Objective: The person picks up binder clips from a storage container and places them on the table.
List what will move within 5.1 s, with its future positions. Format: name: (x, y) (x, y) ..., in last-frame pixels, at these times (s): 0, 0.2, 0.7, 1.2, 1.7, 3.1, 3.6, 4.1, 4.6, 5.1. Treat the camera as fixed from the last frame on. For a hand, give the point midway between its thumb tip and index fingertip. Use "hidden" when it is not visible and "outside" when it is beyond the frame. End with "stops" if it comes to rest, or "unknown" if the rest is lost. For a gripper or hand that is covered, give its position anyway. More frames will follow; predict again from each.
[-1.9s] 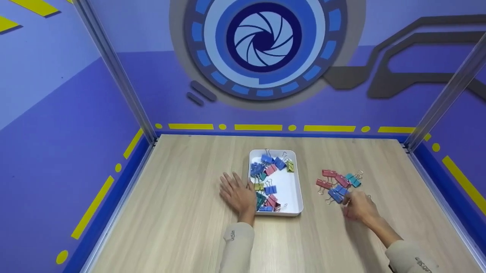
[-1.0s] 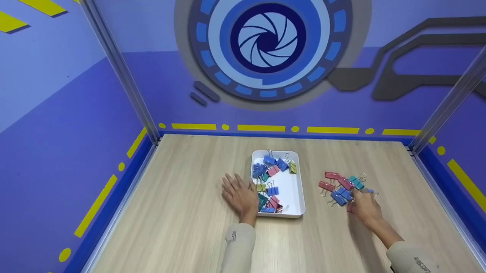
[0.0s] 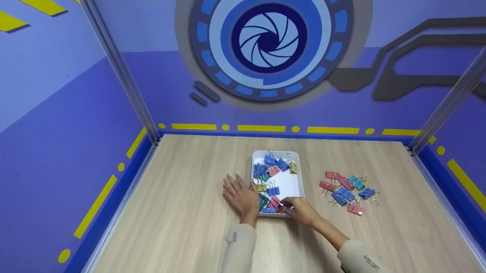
pink binder clip: (279, 208) (280, 208) (279, 208) (279, 208) (279, 207) (375, 214) (366, 210) (365, 208) stops
right hand: (284, 209) (281, 210) (279, 209) (281, 208) (280, 208) (381, 214) (370, 211) (368, 210) (367, 207) (317, 177)

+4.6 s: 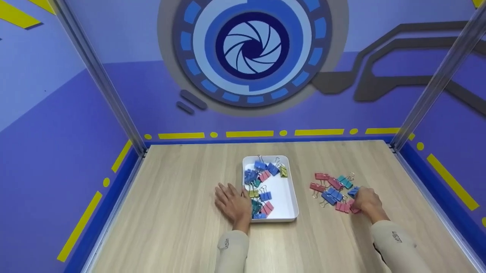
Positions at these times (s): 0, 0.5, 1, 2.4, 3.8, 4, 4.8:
blue binder clip: (265, 196) (265, 196) (265, 195) (345, 195) (360, 211) stops
right hand: (357, 205) (308, 179) (265, 197) (345, 192) (363, 206) unknown

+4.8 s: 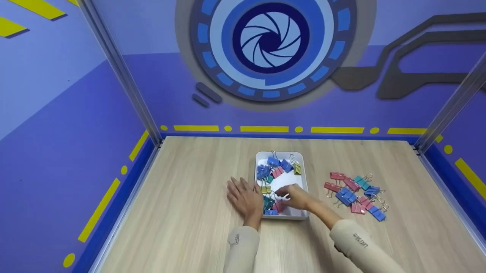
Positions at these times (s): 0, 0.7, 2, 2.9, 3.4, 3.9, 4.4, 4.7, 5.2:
pink binder clip: (279, 206) (289, 210) (331, 202) stops
yellow binder clip: (298, 169) (298, 169) hidden hidden hidden hidden (292, 174) (290, 186) (289, 195)
right hand: (281, 200) (292, 209) (335, 200) (334, 199) (314, 166) unknown

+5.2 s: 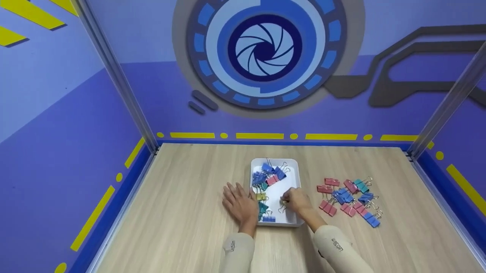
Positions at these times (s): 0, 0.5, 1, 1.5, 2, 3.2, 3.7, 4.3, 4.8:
yellow binder clip: (284, 202) (284, 208) (299, 183) (341, 195) (346, 212) stops
blue binder clip: (279, 174) (279, 174) (279, 174) (279, 174) (279, 174) (279, 174) (279, 174) (277, 174) (283, 187)
right hand: (285, 203) (285, 211) (303, 186) (344, 195) (348, 210) (341, 202) (301, 170) (284, 176) (288, 189)

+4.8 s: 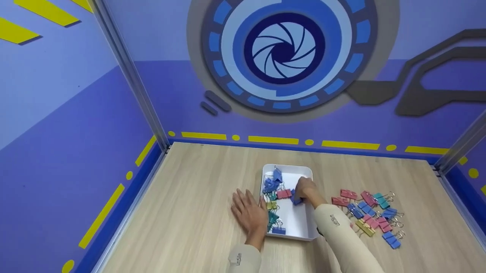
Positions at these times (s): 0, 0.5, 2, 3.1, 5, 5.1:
blue binder clip: (295, 197) (296, 201) (329, 217) hidden (330, 215) (330, 215)
pink binder clip: (284, 194) (284, 194) (284, 194) (284, 195) hidden (317, 190)
right hand: (301, 200) (301, 200) (334, 214) (290, 187) unknown

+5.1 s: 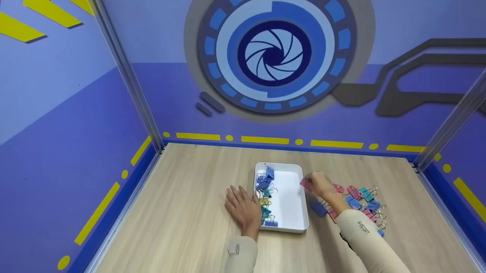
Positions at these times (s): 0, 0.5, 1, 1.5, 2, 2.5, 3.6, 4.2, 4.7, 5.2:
pink binder clip: (306, 184) (316, 193) stops
blue binder clip: (270, 173) (270, 173) (270, 173) (269, 171) (269, 178) (281, 184) hidden (313, 181) (328, 205) (330, 220)
right hand: (307, 187) (317, 195) (316, 188) (272, 172) (274, 176) (284, 186) unknown

